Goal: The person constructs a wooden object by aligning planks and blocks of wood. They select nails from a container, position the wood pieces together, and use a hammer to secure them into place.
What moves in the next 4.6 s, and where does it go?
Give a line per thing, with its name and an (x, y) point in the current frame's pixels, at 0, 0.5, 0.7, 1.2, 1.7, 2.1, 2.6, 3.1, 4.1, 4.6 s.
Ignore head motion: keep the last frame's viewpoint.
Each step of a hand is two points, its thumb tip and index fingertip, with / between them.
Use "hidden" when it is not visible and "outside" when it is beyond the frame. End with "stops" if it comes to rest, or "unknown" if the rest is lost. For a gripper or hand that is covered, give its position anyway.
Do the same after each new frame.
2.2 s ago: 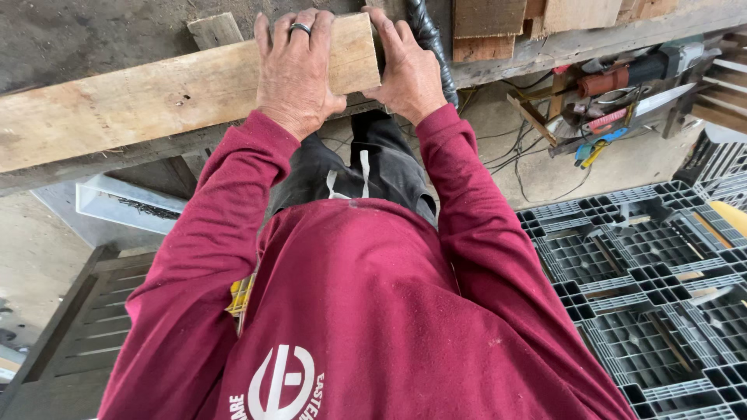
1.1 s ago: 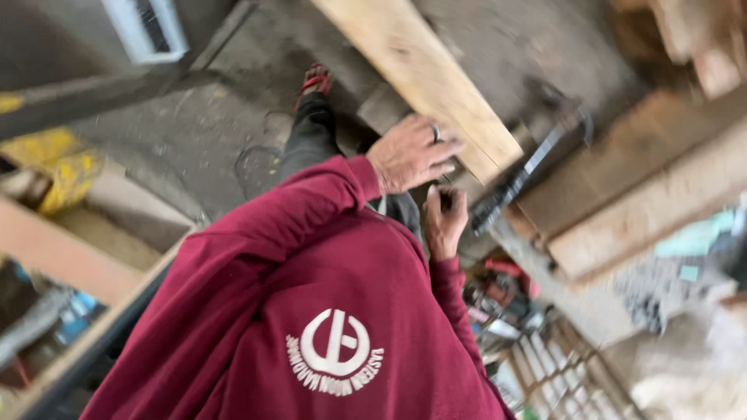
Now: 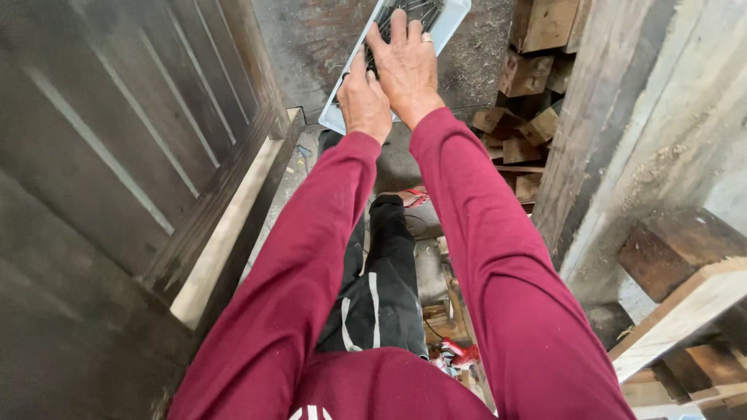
translucent plastic nail container: (394, 52) (396, 57) (389, 44) (396, 24) stops
handful of dark nails: hidden (374, 59) (380, 37) (405, 31) (398, 29) (388, 39) (386, 30) (399, 36) (405, 44) (418, 38)
left hand: (370, 76)/(362, 51) (364, 71)/(359, 48) (365, 33)/(365, 12) outside outside outside/(407, 8) outside outside/(406, 30) outside/(411, 31) (440, 21)/(437, 37)
right hand: (379, 68)/(375, 22) (386, 63)/(379, 37) (390, 39)/(392, 16) (392, 33)/(394, 19) (404, 50)/(411, 28) (433, 10)/outside (473, 62)/(474, 52) (393, 104)/(400, 94) (416, 48)/(425, 39) (454, 28)/(451, 12)

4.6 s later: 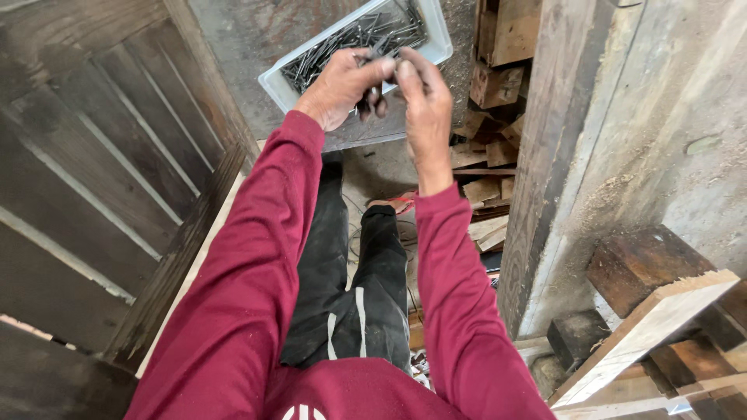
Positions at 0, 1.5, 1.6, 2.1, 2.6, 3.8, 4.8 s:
handful of dark nails: (373, 77) (363, 72) (360, 65) (469, 192) outside (619, 379) (611, 398)
left hand: (392, 61)/(392, 74) (327, 15)/(355, 48) (311, 19)/(354, 54) (483, 123)/(457, 176) (653, 403)/outside (644, 367)/(629, 380) (638, 384)/(625, 398)
right hand: (405, 68)/(405, 49) (418, 86)/(400, 89) (428, 83)/(404, 89) (507, 230)/(493, 224) outside (599, 419)/(596, 416) outside

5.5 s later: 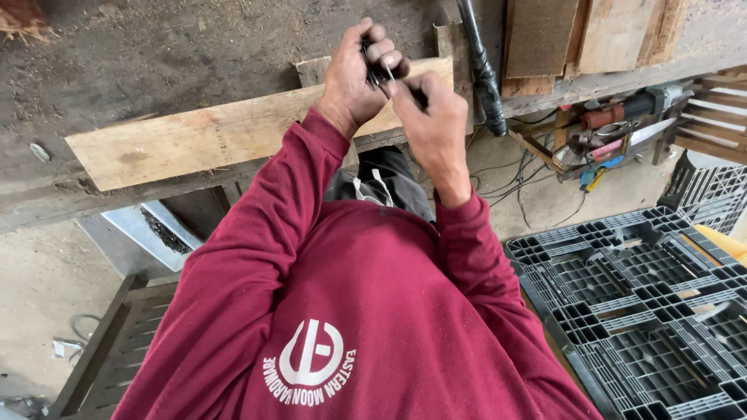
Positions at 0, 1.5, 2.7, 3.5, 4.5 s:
claw hammer with black taped handle: (480, 56) (480, 56) (480, 56) (480, 56) (479, 82)
handful of dark nails: (376, 65) (383, 64) (390, 79) (418, 112) (423, 84)
left hand: (366, 15)/(374, 34) (357, 19)/(386, 35) (366, 24)/(380, 48) (444, 107)/(446, 107) (443, 77)/(434, 73)
right hand: (395, 86)/(406, 91) (393, 87)/(402, 78) (399, 102)/(406, 87) (445, 121)/(444, 119) (462, 125)/(471, 99)

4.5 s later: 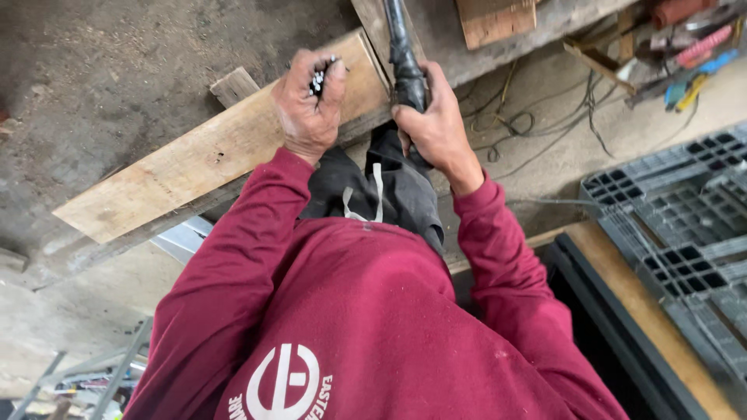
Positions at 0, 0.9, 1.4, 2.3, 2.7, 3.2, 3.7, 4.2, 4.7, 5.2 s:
long pale wooden plank: (228, 140) (229, 114) (239, 121) (235, 127) (234, 124) (237, 127) (222, 142) (210, 151) (203, 155) (198, 154)
claw hammer with black taped handle: (402, 49) (386, 198) (384, 191) (353, 190) (355, 166) (356, 179) (393, 168) (393, 177) (399, 185) (416, 199)
handful of dark nails: (319, 81) (333, 58) (337, 63) (340, 62) (342, 56) (334, 53) (344, 97) (349, 92) (349, 99) (321, 62)
left hand: (339, 65)/(330, 61) (338, 46)/(326, 37) (342, 48)/(338, 40) (346, 43)/(336, 39) (345, 45)/(339, 35) (341, 39)/(333, 34) (368, 92)/(362, 82) (370, 94)/(365, 81) (366, 97)/(358, 91) (336, 59)/(336, 35)
right hand: (395, 110)/(404, 70) (360, 227)/(362, 210) (355, 226)/(356, 210) (380, 230)/(381, 193) (375, 205)/(374, 166) (385, 221)/(385, 185) (376, 208)/(382, 199) (378, 212)/(380, 215) (380, 224)/(386, 225) (380, 220)/(387, 222)

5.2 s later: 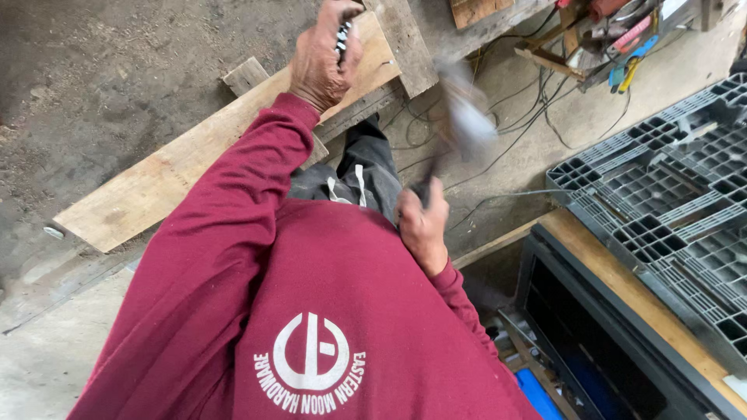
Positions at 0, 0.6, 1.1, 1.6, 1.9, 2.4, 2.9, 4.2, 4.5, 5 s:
long pale wooden plank: (228, 134) (210, 141) (202, 147) (206, 138) (216, 158) (216, 158) (216, 158) hidden (264, 137) (261, 137)
claw hammer with black taped handle: (441, 154) (407, 141) (409, 142) (395, 121) (427, 111) (425, 109) (431, 104) (395, 67) (467, 77) (545, 122)
handful of dark nails: (342, 40) (315, 22) (323, 24) (310, 41) (302, 50) (328, 71) (337, 67) hidden (292, 68) (293, 71)
left hand: (355, 36)/(356, 12) (328, 2)/outside (336, 15)/outside (320, 4)/(320, 21) (320, 37)/(321, 47) (348, 57)/(338, 50) (353, 57)/(346, 55) unknown
right hand: (408, 181)/(413, 185) (407, 171)/(408, 178) (402, 168)/(401, 179) (400, 160)/(406, 164) (433, 149)/(440, 155) (431, 147)/(438, 151) (437, 156)/(443, 161) (406, 75)/(423, 86) (463, 157)/(452, 136) (510, 161)/(485, 151)

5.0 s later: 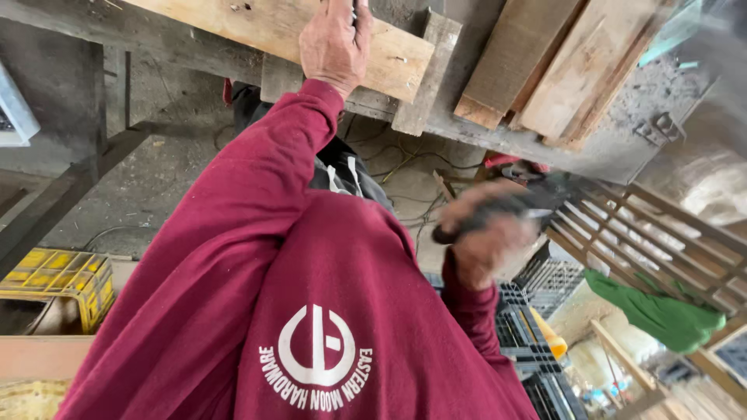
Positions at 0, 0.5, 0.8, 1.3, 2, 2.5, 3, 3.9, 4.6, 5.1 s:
long pale wooden plank: (280, 28) (272, 24) (267, 21) (286, 32) outside outside outside outside outside (196, 0)
claw hammer with black taped handle: (537, 201) (613, 249) (449, 123) (429, 120) (226, 119) (267, 155) (328, 137) (312, 13) (303, 34) (303, 34)
handful of dark nails: (354, 14) (350, 11) (346, 7) outside (26, 13) outside hidden hidden hidden hidden
left hand: outside outside outside outside outside (118, 10)/outside (209, 43)/outside (211, 34)/outside (216, 44)/outside (215, 46)/outside
right hand: (493, 213)/(477, 194) (532, 233)/(532, 193) (426, 165)/(422, 173) (410, 163)/(411, 171) (239, 164)/(261, 152) (246, 186)/(263, 188) (308, 173)/(324, 174) (301, 43)/(320, 5) (259, 88)/(273, 72) (284, 53)/(280, 41)

